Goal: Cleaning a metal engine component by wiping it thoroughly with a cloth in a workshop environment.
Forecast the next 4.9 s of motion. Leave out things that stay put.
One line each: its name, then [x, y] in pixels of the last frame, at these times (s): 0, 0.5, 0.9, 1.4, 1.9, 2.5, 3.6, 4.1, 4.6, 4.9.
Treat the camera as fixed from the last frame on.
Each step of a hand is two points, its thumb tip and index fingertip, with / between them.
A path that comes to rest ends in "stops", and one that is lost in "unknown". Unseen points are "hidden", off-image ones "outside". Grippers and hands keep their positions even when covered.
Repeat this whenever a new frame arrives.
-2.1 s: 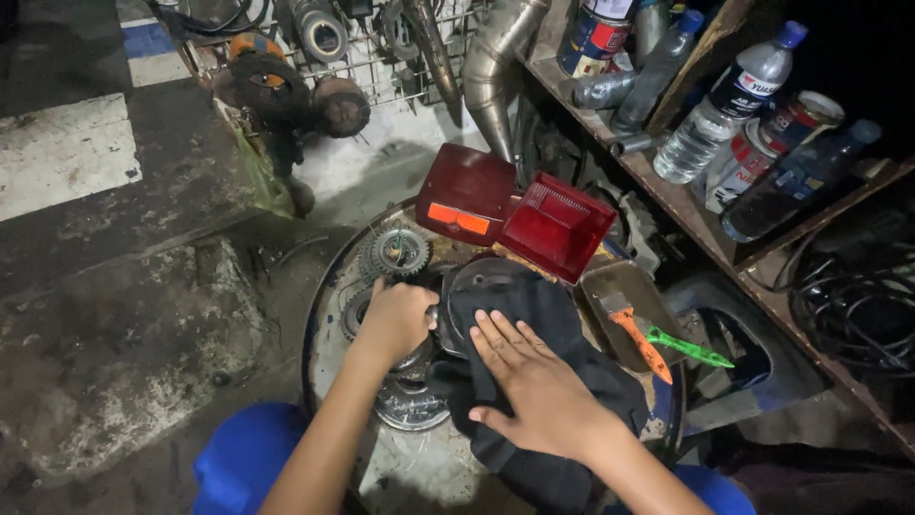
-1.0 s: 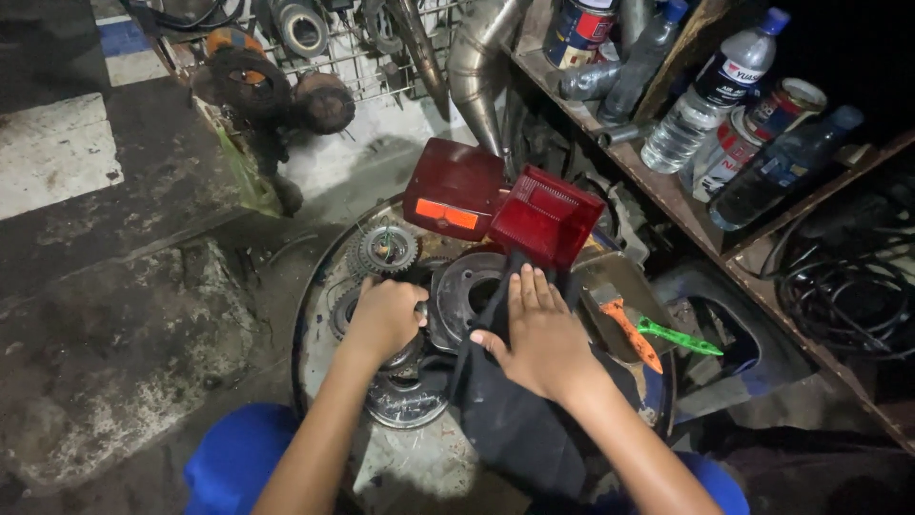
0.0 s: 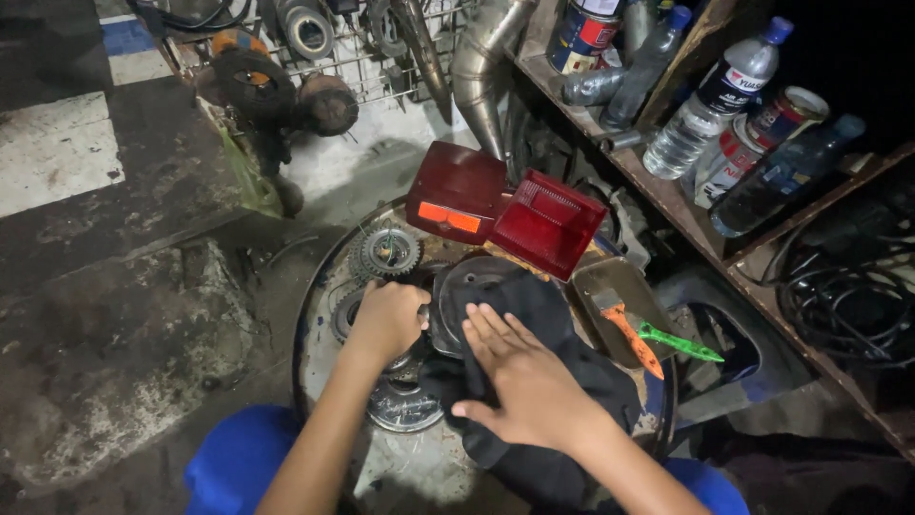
left hand: [423, 318]/[429, 303] [419, 315]/[429, 308] [420, 316]/[429, 308] [421, 318]/[429, 306] [421, 316]/[428, 314] [419, 318]/[428, 309] [420, 315]/[424, 322] [420, 316]/[428, 307] [421, 316]/[427, 315] [422, 316]/[430, 298]
right hand: [452, 406]/[465, 324] [457, 332]/[484, 281] [465, 333]/[500, 283] [440, 383]/[444, 314] [433, 365]/[447, 304] [473, 349]/[520, 302] [431, 371]/[443, 309] [478, 340]/[525, 299] [436, 359]/[454, 289] [455, 397]/[464, 329]

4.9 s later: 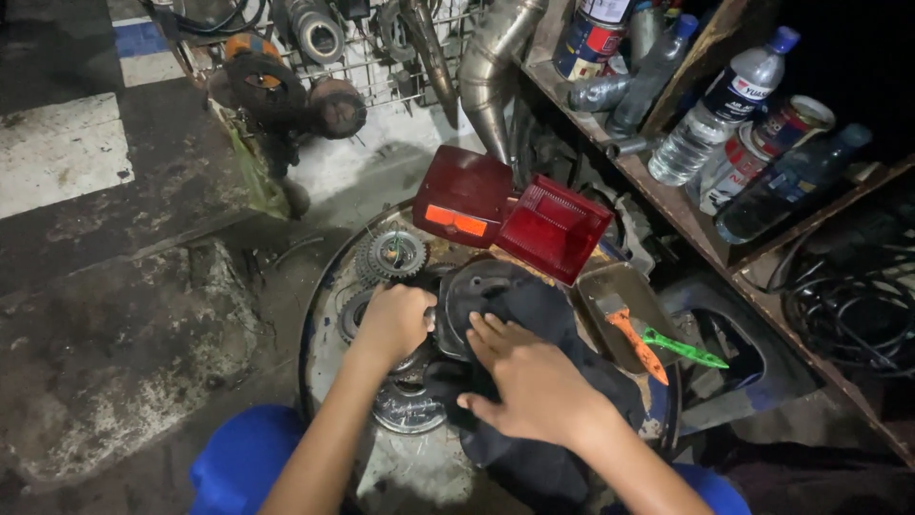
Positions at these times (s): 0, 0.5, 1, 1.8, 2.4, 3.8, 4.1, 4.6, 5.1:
left hand: [429, 318]/[436, 300] [430, 319]/[435, 313] [427, 318]/[434, 308] [427, 315]/[432, 316] [426, 319]/[435, 312] [429, 320]/[421, 331] [421, 310]/[425, 323] [423, 321]/[432, 314] [429, 319]/[435, 312]
right hand: [462, 398]/[471, 331] [459, 322]/[474, 275] [485, 345]/[538, 307] [455, 409]/[459, 324] [471, 328]/[496, 277] [454, 410]/[461, 337] [442, 346]/[438, 300] [487, 338]/[532, 297] [461, 316]/[483, 263]

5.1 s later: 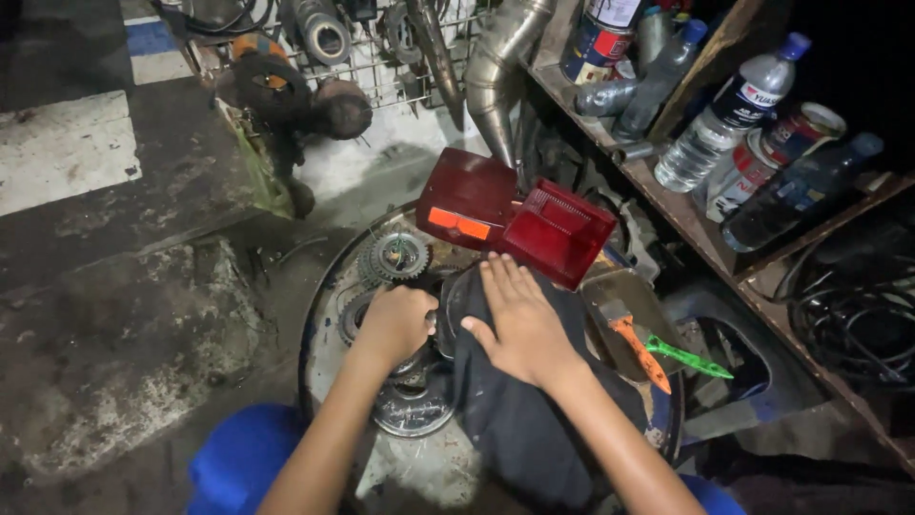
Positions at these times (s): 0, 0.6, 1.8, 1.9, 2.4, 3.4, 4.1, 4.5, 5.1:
dark grey cloth: [540, 386] [539, 382] [525, 378] [521, 377] [528, 388] [533, 400] [535, 401] [527, 387] [531, 392]
left hand: [430, 322]/[437, 315] [428, 321]/[434, 316] [429, 322]/[436, 317] [429, 325]/[435, 318] [427, 318]/[426, 330] [431, 321]/[434, 321] [429, 325]/[422, 333] [427, 322]/[433, 323] [428, 320]/[434, 318]
right hand: [462, 319]/[485, 266] [447, 357]/[449, 297] [491, 321]/[491, 272] [474, 331]/[476, 275] [449, 383]/[454, 315] [470, 344]/[511, 298] [449, 402]/[460, 323] [463, 332]/[479, 283] [475, 333]/[508, 282]

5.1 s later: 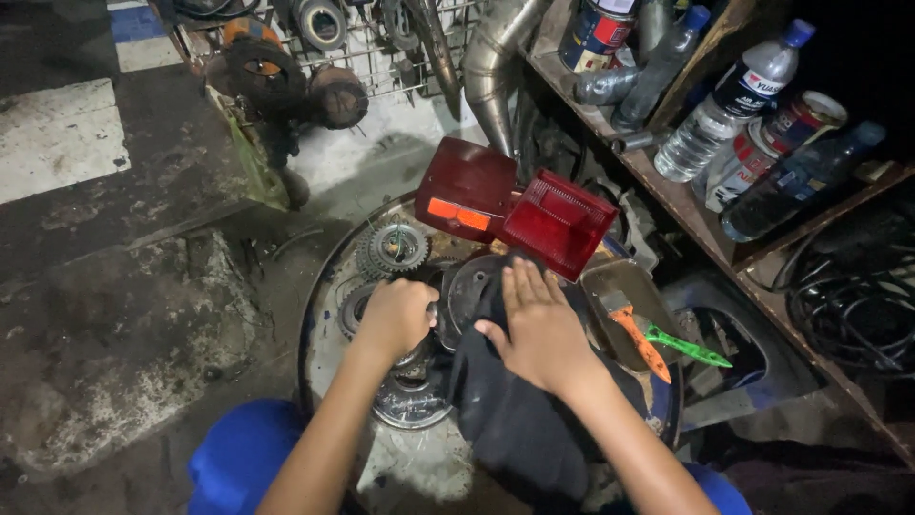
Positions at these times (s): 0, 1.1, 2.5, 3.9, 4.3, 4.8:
right hand: [478, 325]/[510, 274] [488, 331]/[520, 272] [467, 322]/[477, 268] [446, 382]/[452, 307] [444, 339]/[455, 278] [474, 335]/[491, 280]

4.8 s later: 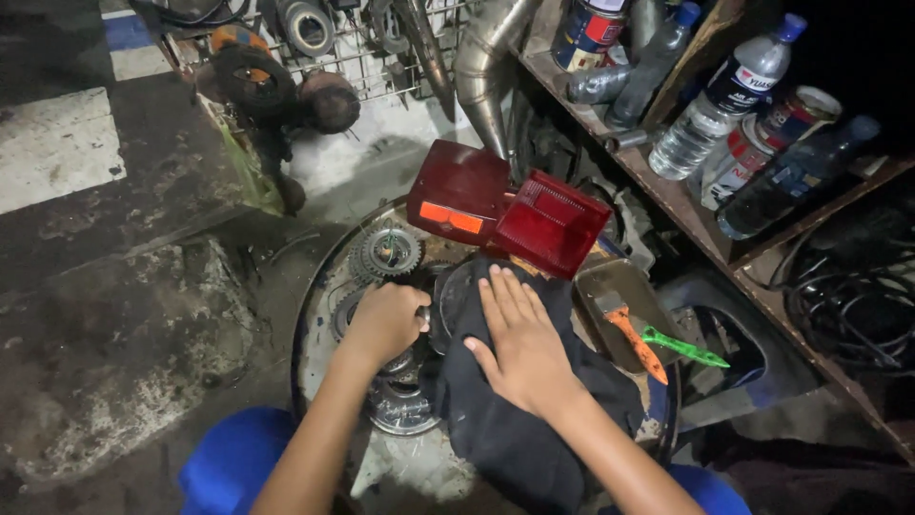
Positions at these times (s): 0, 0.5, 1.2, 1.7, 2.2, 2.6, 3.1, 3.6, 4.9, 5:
dark grey cloth: [532, 383] [533, 407] [532, 410] [528, 391] [531, 404] [527, 399] [528, 403] [531, 408] [525, 404] [526, 400]
left hand: [421, 319]/[430, 308] [421, 324]/[428, 305] [421, 319]/[428, 309] [427, 329]/[431, 326] [429, 331]/[428, 317] [430, 331]/[429, 313] [422, 321]/[418, 338] [423, 319]/[428, 326] [429, 326]/[432, 312] [428, 327]/[431, 313]
right hand: [466, 340]/[482, 284] [486, 397]/[526, 334] [534, 368]/[556, 324] [541, 287]/[536, 261] [544, 353]/[555, 316] [540, 304]/[542, 272] [528, 348]/[528, 302] [522, 355]/[540, 308] [542, 327]/[560, 306] [539, 317]/[554, 298]

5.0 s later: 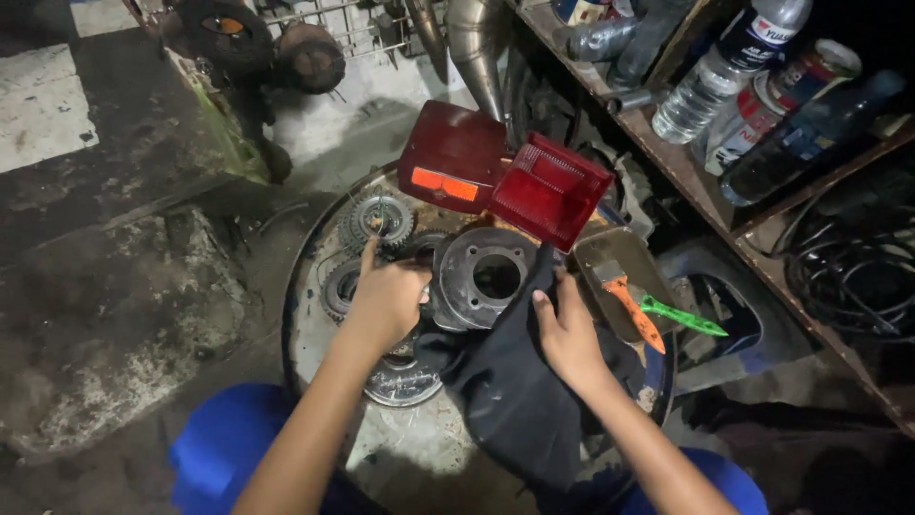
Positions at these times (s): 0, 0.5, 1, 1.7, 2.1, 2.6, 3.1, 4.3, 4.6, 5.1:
right hand: [537, 287]/[552, 267] [530, 294]/[548, 257] [521, 298]/[532, 254] [526, 318]/[548, 274] [531, 295]/[552, 258] [535, 321]/[556, 278] [532, 305]/[552, 263] [517, 331]/[549, 279] [522, 291]/[539, 244] [540, 311]/[544, 263]

